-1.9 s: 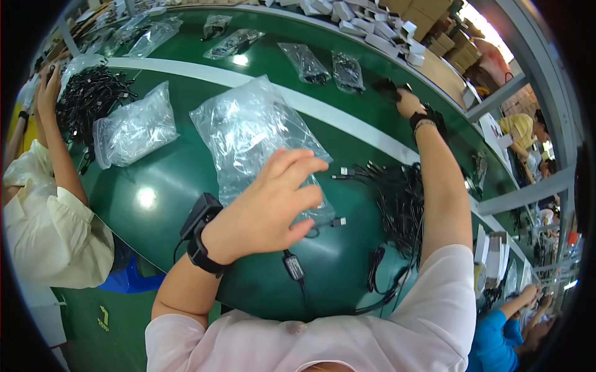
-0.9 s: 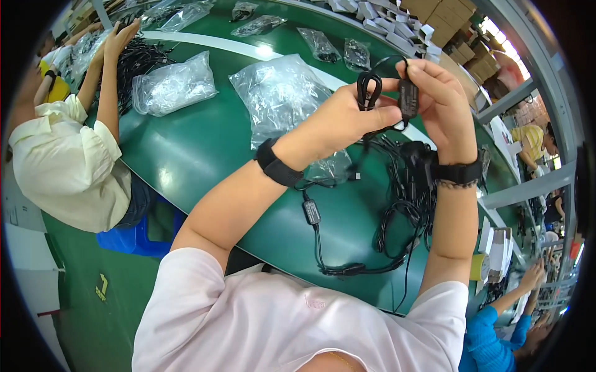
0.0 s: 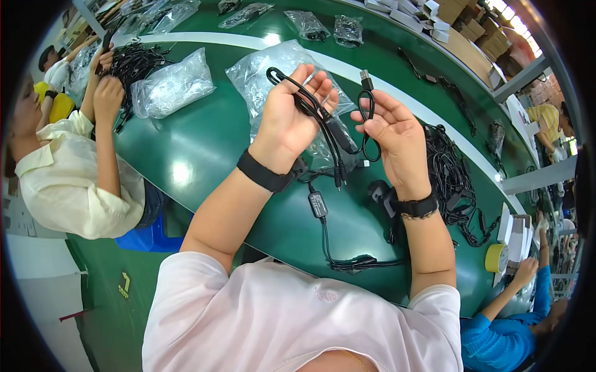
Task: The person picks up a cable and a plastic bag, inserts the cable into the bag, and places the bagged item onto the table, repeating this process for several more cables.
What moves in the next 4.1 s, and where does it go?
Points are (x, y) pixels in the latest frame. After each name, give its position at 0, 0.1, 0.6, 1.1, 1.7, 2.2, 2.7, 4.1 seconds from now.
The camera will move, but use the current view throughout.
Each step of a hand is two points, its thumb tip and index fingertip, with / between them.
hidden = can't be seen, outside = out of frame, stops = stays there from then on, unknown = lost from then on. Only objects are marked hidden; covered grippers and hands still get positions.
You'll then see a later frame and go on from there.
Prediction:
black USB cable with inline box: (333, 126) (327, 127) (317, 116) (373, 103) (392, 132) (379, 168) (364, 181) (375, 115)
small clear plastic bag: (323, 155) (323, 155) (323, 155) (323, 155) (267, 151) (263, 158) (256, 123) (341, 94)
left hand: (302, 67)/(313, 68) (302, 67)/(312, 72) (297, 72)/(307, 75) (308, 71)/(299, 48) (341, 142)/(330, 130) (314, 152)/(308, 126) (343, 146)/(343, 115) (364, 158)/(367, 166)
right hand: (369, 120)/(370, 93) (362, 128)/(361, 96) (327, 149)/(331, 110) (381, 113)/(378, 92) (416, 144)/(404, 126) (408, 175)/(392, 150) (376, 193)/(361, 160) (405, 143)/(382, 117)

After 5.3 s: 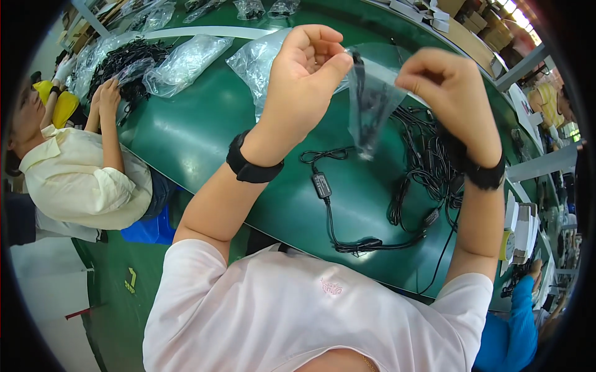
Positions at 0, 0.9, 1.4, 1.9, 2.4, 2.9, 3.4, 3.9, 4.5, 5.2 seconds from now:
black USB cable with inline box: (367, 104) (328, 3) stops
small clear plastic bag: (372, 98) (327, 2) stops
black USB cable with inline box: hidden (409, 66) (462, 2) (387, 68) (399, 106) (388, 79) (334, 64) (320, 78) (417, 59) (356, 62)
left hand: (345, 59)/(336, 40) (294, 78)/(293, 69) (363, 90)/(379, 106) (303, 31)/(307, 20) (371, 75)/(379, 82) (398, 95)/(381, 92) (343, 48)/(343, 64) (325, 46)/(322, 50) (329, 72)/(321, 47) (284, 106)/(300, 98)
right hand: (405, 77)/(410, 75) (403, 68)/(411, 64) outside (479, 100)/(478, 89) (442, 80)/(427, 65) (412, 67)/(397, 41) (367, 83)/(349, 77) (332, 114)/(346, 70) (415, 67)/(402, 58) (361, 62)/(346, 63)

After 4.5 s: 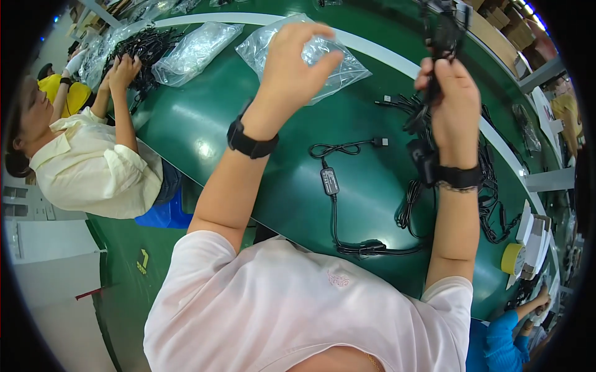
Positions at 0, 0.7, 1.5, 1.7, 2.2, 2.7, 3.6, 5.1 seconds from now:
black USB cable with inline box: (440, 51) (372, 52) (335, 76) (330, 75) (385, 52) (373, 82) (390, 81) (355, 87)
small clear plastic bag: hidden (319, 94) (308, 97) (289, 97) (313, 79) (329, 92) (303, 57) (266, 52)
left hand: (340, 63)/(330, 35) (293, 98)/(310, 90) (280, 90)/(282, 87) (248, 73)/(247, 72) (269, 16)/(265, 20) (285, 38)/(277, 38) (251, 44)/(254, 43) (317, 68)/(309, 47)
right hand: (437, 61)/(422, 50) (376, 53)/(359, 52) (338, 82)/(331, 85) (338, 82)/(331, 86) (393, 72)/(370, 66) (384, 95)/(367, 95) (411, 105)/(404, 101) (370, 108)/(364, 101)

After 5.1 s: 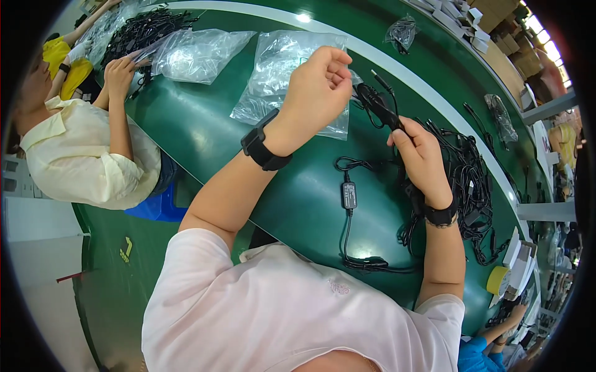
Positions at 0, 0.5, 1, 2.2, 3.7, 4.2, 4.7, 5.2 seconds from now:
black USB cable with inline box: (384, 110) (391, 108) (399, 129) (412, 131) (404, 143) (405, 157) (373, 153) (382, 171)
small clear plastic bag: (303, 58) (305, 60) (352, 69) (410, 100) (382, 163) (402, 190) (374, 185) (381, 194)
left hand: (353, 85)/(348, 61) (365, 97)/(365, 70) (386, 124)/(396, 125) (390, 118)/(387, 113) (425, 103)/(432, 75) (417, 118)/(422, 102) (383, 91)/(391, 90) (399, 115)/(399, 120)
right hand: (396, 134)/(390, 125) (400, 129)/(396, 124) (403, 130)/(392, 130) (444, 153)/(420, 101) (409, 154)/(414, 144) (430, 156)/(437, 156) (393, 178)/(392, 158) (410, 166)/(400, 155)

